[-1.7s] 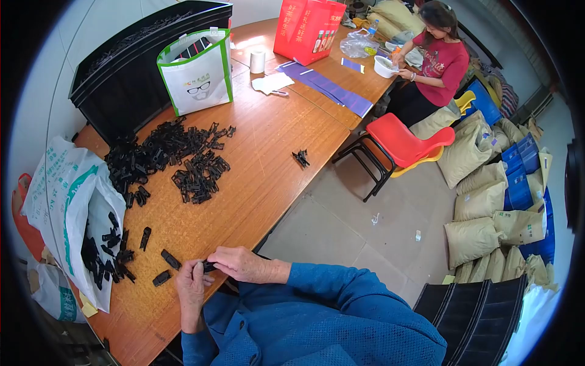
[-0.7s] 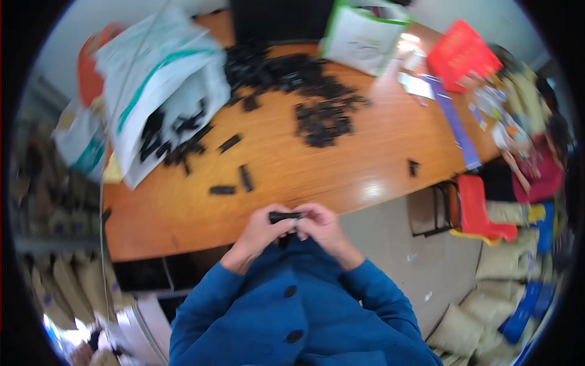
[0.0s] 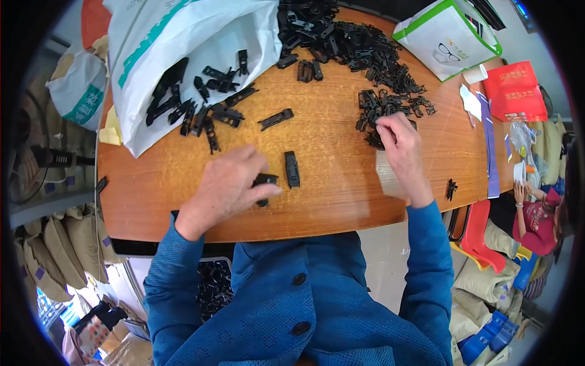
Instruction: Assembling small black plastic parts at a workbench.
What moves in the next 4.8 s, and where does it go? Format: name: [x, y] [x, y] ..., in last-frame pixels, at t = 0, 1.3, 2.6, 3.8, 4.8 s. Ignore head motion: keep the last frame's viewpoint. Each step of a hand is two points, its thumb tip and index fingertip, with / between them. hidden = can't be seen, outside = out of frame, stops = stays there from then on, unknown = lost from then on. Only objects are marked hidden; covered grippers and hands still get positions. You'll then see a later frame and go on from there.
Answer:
black plastic frame: [304, 70] [300, 66] [369, 196] [335, 184] [318, 183]
small black plastic insert: hidden [386, 138] [372, 204] [335, 185] [320, 184]
left hand: [276, 189]/[264, 172] [304, 70]/[297, 53] [366, 198]/[368, 188] [242, 172]/[238, 163] [216, 130]/[217, 122]
right hand: [382, 127]/[382, 124] [388, 133]/[384, 130] [380, 202]/[377, 197] [336, 191]/[339, 180] [321, 190]/[324, 180]

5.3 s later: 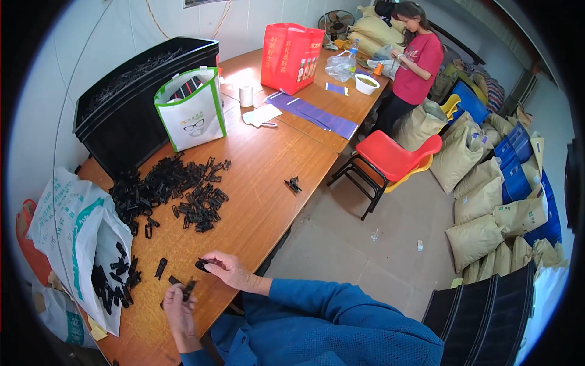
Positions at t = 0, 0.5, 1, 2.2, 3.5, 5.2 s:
black plastic frame: [202, 265] [213, 251] [218, 259] [213, 298] [215, 306] hidden
small black plastic insert: [202, 265] [215, 251] [220, 260] [211, 300] [214, 304] hidden
black plastic clip body: [187, 290] [224, 281] [225, 283] [206, 299] [213, 307] hidden
black plastic frame: [148, 231] [148, 231] [148, 231] [148, 231] [148, 231] [172, 273]
left hand: [176, 289]/[178, 287] [225, 284]/[222, 276] [227, 288]/[221, 281] [206, 307]/[196, 295] [218, 303]/[202, 291] [181, 273]/[179, 269]
right hand: [205, 268]/[200, 261] [217, 254]/[215, 249] [223, 261]/[219, 257] [212, 296]/[209, 294] [217, 299]/[215, 294] [229, 222]/[227, 218]

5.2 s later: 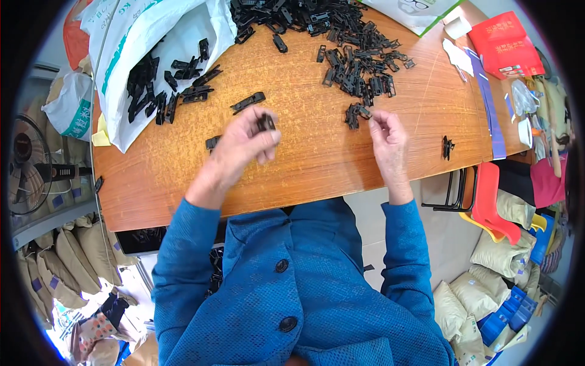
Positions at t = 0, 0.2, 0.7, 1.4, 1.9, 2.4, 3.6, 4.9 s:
black plastic clip body: [248, 102] [248, 102] [248, 102] [248, 102] [248, 102] [248, 102] [248, 102] [302, 156]
black plastic frame: [266, 124] [287, 170] [300, 170] [301, 170] [304, 169] [302, 194] [291, 162] [310, 167]
small black plastic insert: [364, 112] [365, 110] [367, 115] [372, 113] [380, 109] [319, 188] [295, 162] [311, 166]
left hand: [280, 133]/[275, 123] [296, 165]/[297, 159] [298, 174]/[304, 145] [299, 175]/[302, 147] [303, 174]/[305, 147] [295, 190]/[318, 170] [279, 152]/[271, 142] [295, 162]/[307, 141]
right hand: [373, 119]/[374, 113] [367, 115]/[370, 106] [371, 117]/[372, 113] [369, 117]/[374, 109] [382, 116]/[384, 110] [334, 189]/[330, 191] [302, 168]/[298, 155] [316, 169]/[314, 159]

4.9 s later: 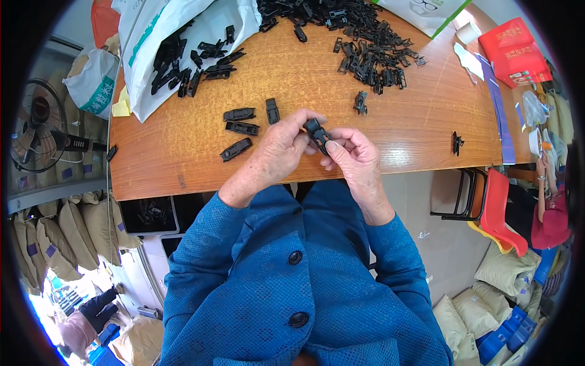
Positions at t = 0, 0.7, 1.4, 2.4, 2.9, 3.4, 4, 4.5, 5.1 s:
black plastic clip: [236, 149] [236, 149] [236, 149] [121, 189] hidden hidden hidden hidden hidden
black plastic clip body: [315, 131] [312, 174] hidden hidden hidden hidden hidden hidden hidden
black plastic frame: [322, 140] [317, 174] hidden hidden hidden hidden hidden hidden hidden
small black plastic insert: [323, 142] [321, 175] hidden hidden hidden hidden hidden hidden hidden
bunch of black clip bodies: hidden hidden hidden hidden hidden hidden [166, 74] [163, 68] [189, 45]
left hand: [308, 137]/[321, 119] [323, 181]/[324, 157] [297, 130]/[297, 119] [145, 144]/[139, 139] [106, 160]/[100, 154] [171, 46]/[167, 41] [164, 34]/[160, 31] [168, 35]/[165, 23] [199, 46]/[193, 33]
right hand: [328, 144]/[326, 135] [328, 182]/[325, 171] [332, 149]/[334, 145] [345, 131]/[345, 134] [337, 133]/[338, 135] [326, 140]/[329, 144] [319, 153]/[321, 151] [316, 153]/[318, 150] [358, 113]/[358, 99]

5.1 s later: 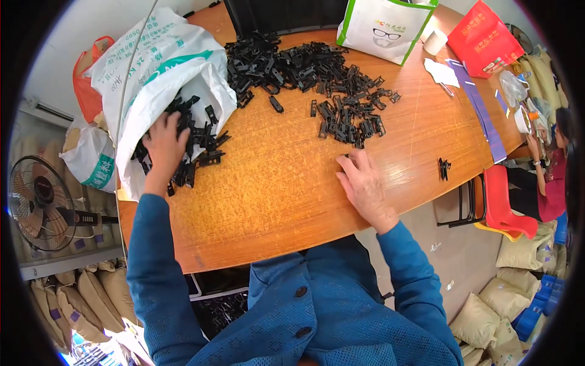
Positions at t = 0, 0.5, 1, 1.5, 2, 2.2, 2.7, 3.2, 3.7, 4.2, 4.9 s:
black plastic frame: hidden hidden hidden hidden hidden hidden hidden hidden [281, 195] [268, 201] [277, 208]
small black plastic insert: hidden hidden hidden hidden hidden hidden hidden hidden [309, 180] [314, 181] [281, 205]
bunch of black clip bodies: [175, 128] [169, 141] stops
bunch of small black plastic inserts: [315, 64] [321, 59] [343, 84] [339, 99] stops
bunch of black plastic frames: hidden hidden hidden [272, 81] [270, 91] [273, 99] [285, 134] [269, 158] [258, 153] stops
left hand: [186, 129]/[177, 116] [314, 66]/[304, 47] [347, 69]/[336, 58] [311, 73]/[298, 67] [296, 73]/[291, 64] [297, 86]/[294, 78] [292, 126]/[289, 114] [285, 174]/[281, 164] [274, 199]/[273, 190] [262, 208]/[263, 191] [281, 213]/[274, 202]
right hand: [345, 173]/[342, 161] [348, 142]/[350, 135] [360, 127]/[360, 114] [359, 126]/[357, 122] [362, 127]/[361, 122] [366, 126]/[365, 120] [357, 135]/[359, 129] [361, 138]/[362, 127] [318, 180]/[314, 172] [317, 179]/[310, 175] [291, 208]/[287, 206]

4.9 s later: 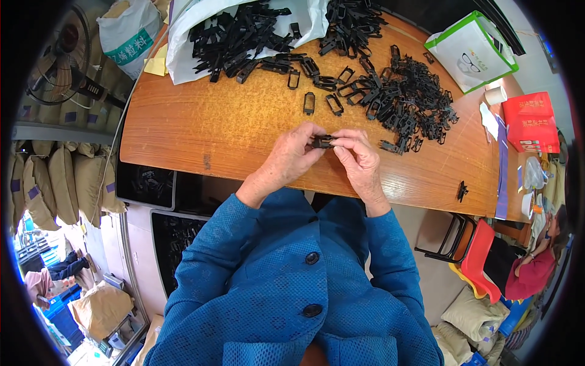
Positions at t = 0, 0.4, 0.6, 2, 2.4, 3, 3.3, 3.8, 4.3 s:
black plastic frame: [320, 142] [322, 144] [322, 145] [317, 138] [317, 141] [317, 162] [319, 165] [282, 140] [242, 116]
small black plastic insert: [326, 141] [325, 145] [326, 147] [319, 140] [319, 144] [322, 162] [326, 164] hidden hidden
black plastic clip body: hidden hidden hidden [307, 122] [310, 132] [314, 160] [317, 162] [269, 127] [242, 116]
black plastic frame: [309, 103] [309, 103] [309, 103] [309, 103] [309, 103] [309, 103] [309, 103] [309, 103] [330, 120]
left hand: [320, 150]/[319, 136] [323, 150]/[323, 136] [320, 147]/[319, 134] [303, 135]/[310, 104] [308, 141]/[314, 110] [326, 168]/[327, 145] [330, 171]/[330, 143] [293, 123]/[285, 112] [329, 127]/[321, 120]
right hand: [336, 148]/[333, 144] [335, 154]/[332, 146] [333, 155]/[331, 144] [331, 140]/[326, 131] [330, 144]/[326, 137] [332, 167]/[331, 158] [334, 164]/[335, 159] [386, 152]/[391, 143] [387, 151]/[388, 147]

